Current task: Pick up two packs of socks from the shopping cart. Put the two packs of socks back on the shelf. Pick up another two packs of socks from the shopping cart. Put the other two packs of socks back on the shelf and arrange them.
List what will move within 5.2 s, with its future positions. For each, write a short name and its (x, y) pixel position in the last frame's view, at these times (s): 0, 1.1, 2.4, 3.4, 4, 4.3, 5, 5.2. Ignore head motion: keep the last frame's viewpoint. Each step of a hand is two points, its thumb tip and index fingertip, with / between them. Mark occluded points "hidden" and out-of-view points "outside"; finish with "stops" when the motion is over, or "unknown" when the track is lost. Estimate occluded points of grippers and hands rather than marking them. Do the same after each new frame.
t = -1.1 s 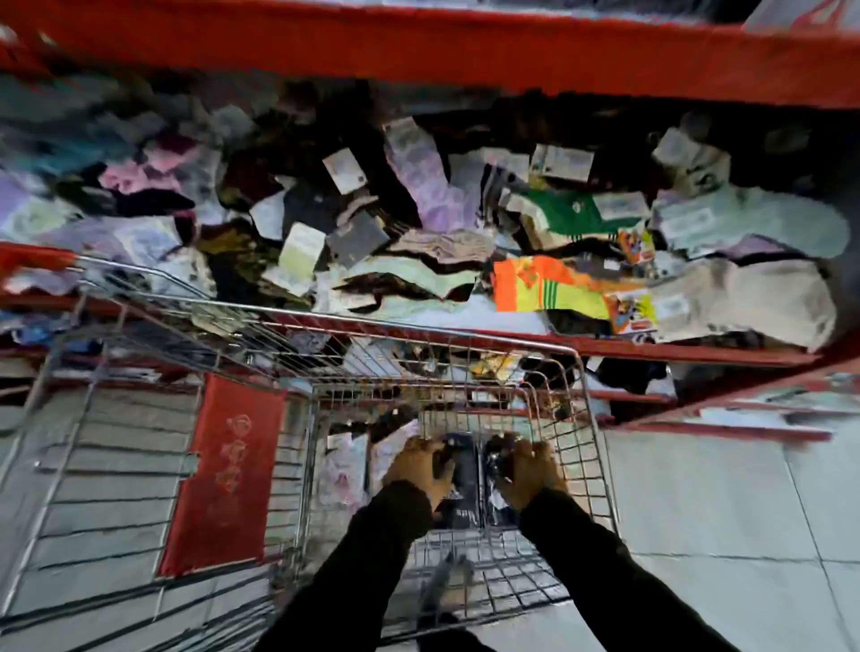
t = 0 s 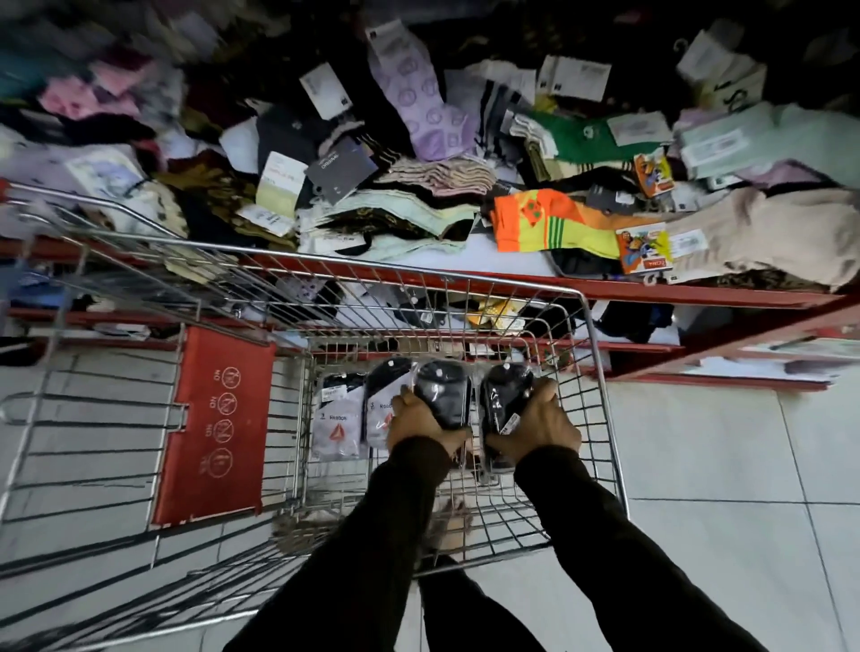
black sock pack: (442, 403) outside outside stops
black sock pack with white sticker: (507, 409) outside outside stops
grey Reebok sock pack with sticker: (337, 417) hidden hidden (337, 406) (307, 336) (214, 140) outside outside
grey and black Reebok sock pack: (386, 402) (386, 402) (386, 402) (388, 387) (411, 343) (399, 107) hidden outside
left hand: (473, 431)/(408, 391) outside (381, 350)/(374, 318) (354, 426)/(309, 399) (336, 374)/(276, 345) (271, 220)/(97, 138) outside outside

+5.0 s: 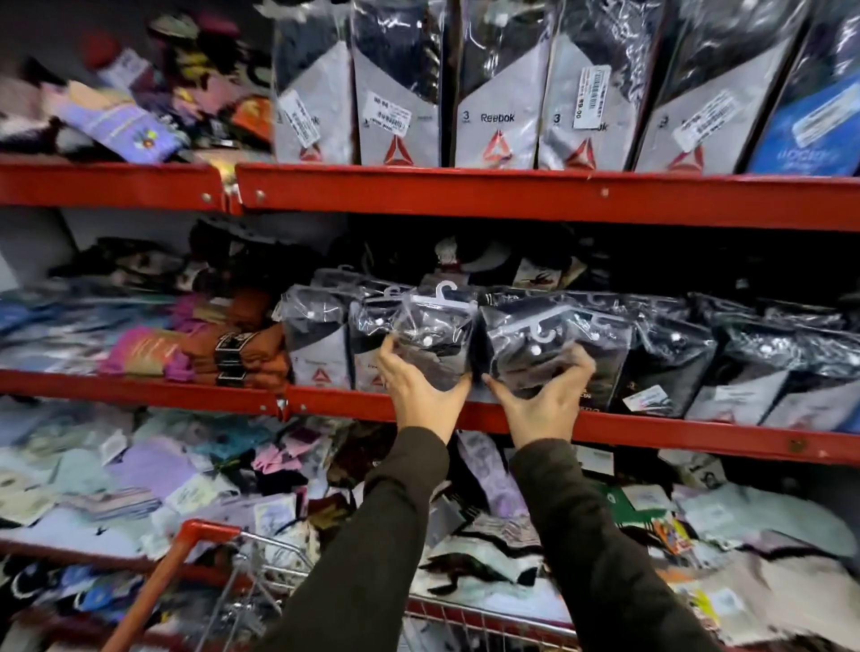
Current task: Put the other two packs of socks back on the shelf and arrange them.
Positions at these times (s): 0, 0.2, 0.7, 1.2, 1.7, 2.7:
black sock pack with white sticker: (661, 370) (661, 370) (661, 370) (661, 370) (661, 370) (636, 357)
grey Reebok sock pack with sticker: (434, 341) (444, 346) (448, 353) (454, 344) (437, 350) (437, 350)
grey and black Reebok sock pack: (532, 347) (528, 358) (521, 355) (516, 354) (540, 363) (540, 363)
left hand: (469, 377)/(403, 336) (474, 382)/(410, 344) (459, 372)/(421, 312) (450, 349)/(476, 295) (551, 367)/(520, 282) (591, 358)/(622, 301)
right hand: (485, 379)/(557, 345) (480, 387)/(555, 364) (522, 368)/(574, 310) (521, 364)/(500, 307) (592, 359)/(600, 285) (664, 365)/(658, 306)

